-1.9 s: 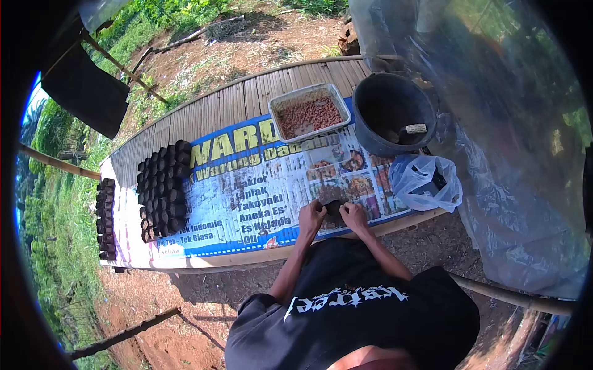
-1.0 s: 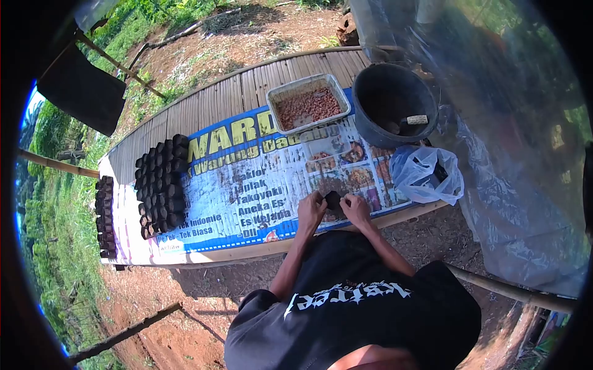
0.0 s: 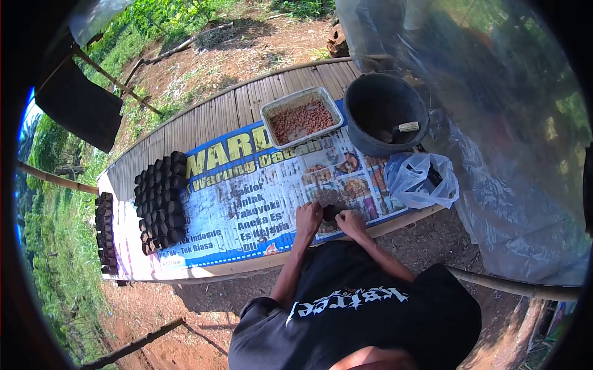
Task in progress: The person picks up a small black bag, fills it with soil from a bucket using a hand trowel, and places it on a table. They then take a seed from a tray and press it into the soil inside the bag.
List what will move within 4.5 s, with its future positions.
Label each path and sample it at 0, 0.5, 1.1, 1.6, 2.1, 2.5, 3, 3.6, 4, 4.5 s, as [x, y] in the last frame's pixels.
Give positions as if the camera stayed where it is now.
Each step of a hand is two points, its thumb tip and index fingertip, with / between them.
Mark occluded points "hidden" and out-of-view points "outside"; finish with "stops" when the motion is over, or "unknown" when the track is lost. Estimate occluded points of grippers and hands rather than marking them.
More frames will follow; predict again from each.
left hand: [322, 209]/[318, 209] [321, 212]/[318, 213] [324, 210]/[318, 206] [324, 210]/[321, 209] [322, 212]/[317, 212] [323, 208]/[316, 206] [321, 211]/[317, 211] [321, 213]/[318, 215] [320, 222]/[318, 210] [326, 221]/[322, 208]
right hand: [336, 215]/[340, 220] [338, 210]/[342, 213] [337, 210]/[345, 219] [341, 210]/[346, 211] [338, 205]/[343, 207] [333, 214]/[342, 217] [337, 210]/[343, 211] [337, 211]/[343, 216] [340, 223]/[341, 206] [337, 220]/[337, 203]

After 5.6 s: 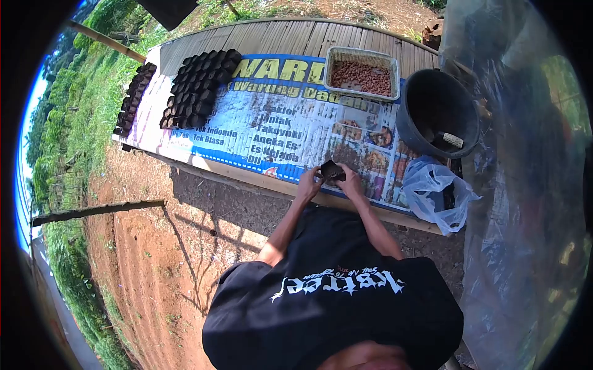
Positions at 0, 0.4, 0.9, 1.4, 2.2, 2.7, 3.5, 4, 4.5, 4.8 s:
small black planting bag: [332, 172] [297, 151] [245, 124] [221, 95] [224, 79] stops
left hand: [323, 180]/[321, 168] [291, 159]/[288, 148] [241, 134]/[238, 124] [221, 104]/[215, 101] [223, 102]/[223, 100] [263, 132]/[264, 141] [370, 157]/[368, 159] [433, 189]/[444, 171] [432, 180]/[437, 166] [437, 189]/[443, 173]
right hand: [332, 179]/[337, 163] [299, 159]/[302, 145] [248, 132]/[249, 118] [226, 101]/[228, 90] [231, 99]/[231, 92] [310, 148]/[310, 146] [419, 178]/[417, 173] [446, 197]/[444, 193] [450, 195]/[452, 194] [450, 209]/[453, 198]

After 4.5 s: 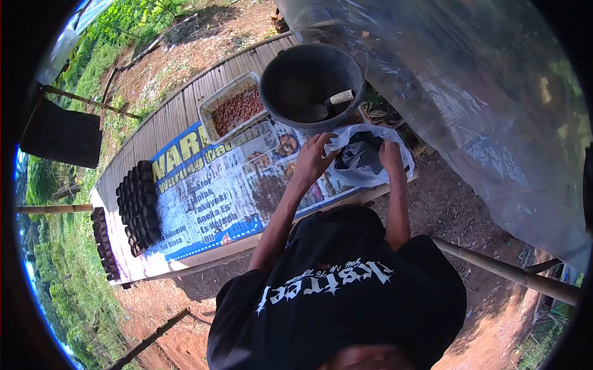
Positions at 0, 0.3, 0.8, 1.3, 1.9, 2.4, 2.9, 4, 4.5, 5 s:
small black planting bag: [372, 144] [373, 150] [379, 137] [334, 79] [309, 83] [307, 81] [311, 85] [306, 84] [303, 88] [304, 91]
left hand: [339, 153]/[334, 137] [348, 158]/[343, 139] [341, 146]/[336, 127] [316, 95]/[306, 84] [302, 87]/[294, 86] [297, 88]/[292, 87] [300, 90]/[296, 88] [288, 81]/[285, 85] stops
right hand: [382, 145]/[383, 142] [387, 158]/[383, 147] [395, 157]/[389, 143] [350, 86]/[343, 80] [320, 84]/[316, 82] [320, 83]/[322, 81] [323, 82]/[327, 80] [322, 79]/[326, 78] [315, 90]/[320, 86] [318, 81]/[321, 79]

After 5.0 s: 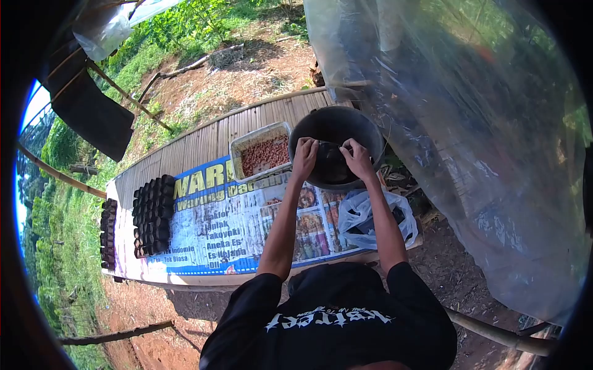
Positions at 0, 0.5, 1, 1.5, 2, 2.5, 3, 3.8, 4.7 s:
small black planting bag: [329, 153] [331, 152] [336, 154] [328, 150] [332, 154] [336, 157] [335, 158] [326, 152] [317, 146]
hand trowel with pale handle: [343, 174] [343, 174] [343, 174] [343, 174] hidden hidden hidden hidden [343, 153]
left hand: [317, 141]/[315, 144] [315, 142]/[313, 140] [325, 155]/[326, 146] [322, 152]/[318, 143] [325, 160]/[322, 148] [328, 162]/[328, 150] [322, 160]/[322, 151] [314, 149]/[312, 146] [308, 142]/[306, 141]
right hand: [342, 145]/[346, 144] [349, 141]/[352, 141] [348, 146]/[351, 144] [332, 152]/[345, 144] [337, 158]/[345, 146] [345, 154]/[349, 148] [344, 160]/[349, 150] [343, 158]/[352, 150] [350, 150]/[351, 150]

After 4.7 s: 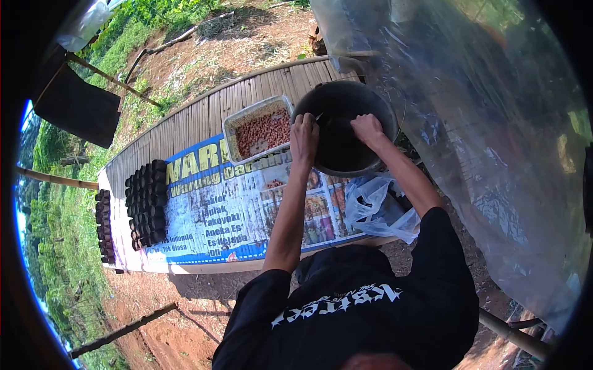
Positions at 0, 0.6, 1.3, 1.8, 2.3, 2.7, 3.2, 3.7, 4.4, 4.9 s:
small black planting bag: [324, 128] [326, 129] [330, 137] [329, 138] [328, 138] [326, 138] [329, 136] [330, 136] stops
hand trowel with pale handle: [353, 135] [356, 150] [364, 135] [358, 140] [355, 139] [356, 139] [365, 137] hidden hidden hidden
left hand: [314, 123]/[312, 122] [315, 125]/[313, 124] [321, 130]/[321, 130] [322, 130]/[320, 129] [320, 131]/[319, 129] [319, 130]/[318, 129] [319, 128]/[318, 129] [326, 130]/[322, 130] [321, 135]/[320, 128] [323, 138]/[326, 134]
right hand: [359, 129]/[359, 130] [370, 149]/[364, 139] [390, 132]/[383, 118] [381, 135]/[374, 123] [373, 135]/[371, 122] [375, 131]/[371, 121] [375, 134]/[377, 128] [334, 139]/[339, 134] [344, 124]/[347, 126] [345, 138]/[340, 130]

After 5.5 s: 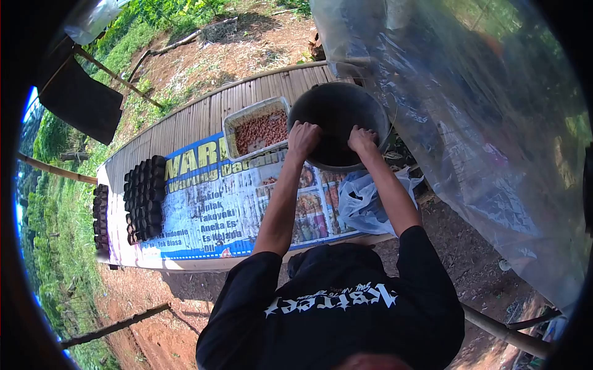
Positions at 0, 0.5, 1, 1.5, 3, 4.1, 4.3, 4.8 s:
hand trowel with pale handle: [350, 146] [349, 125] [349, 142] [352, 146] [346, 115] [349, 148] [351, 147] [350, 128]
right hand: [353, 137]/[355, 133] [361, 129]/[359, 121] [357, 142]/[355, 139] [364, 146]/[359, 136] [363, 104]/[361, 106] [365, 147]/[352, 138] [369, 143]/[357, 134] [374, 124]/[360, 114]

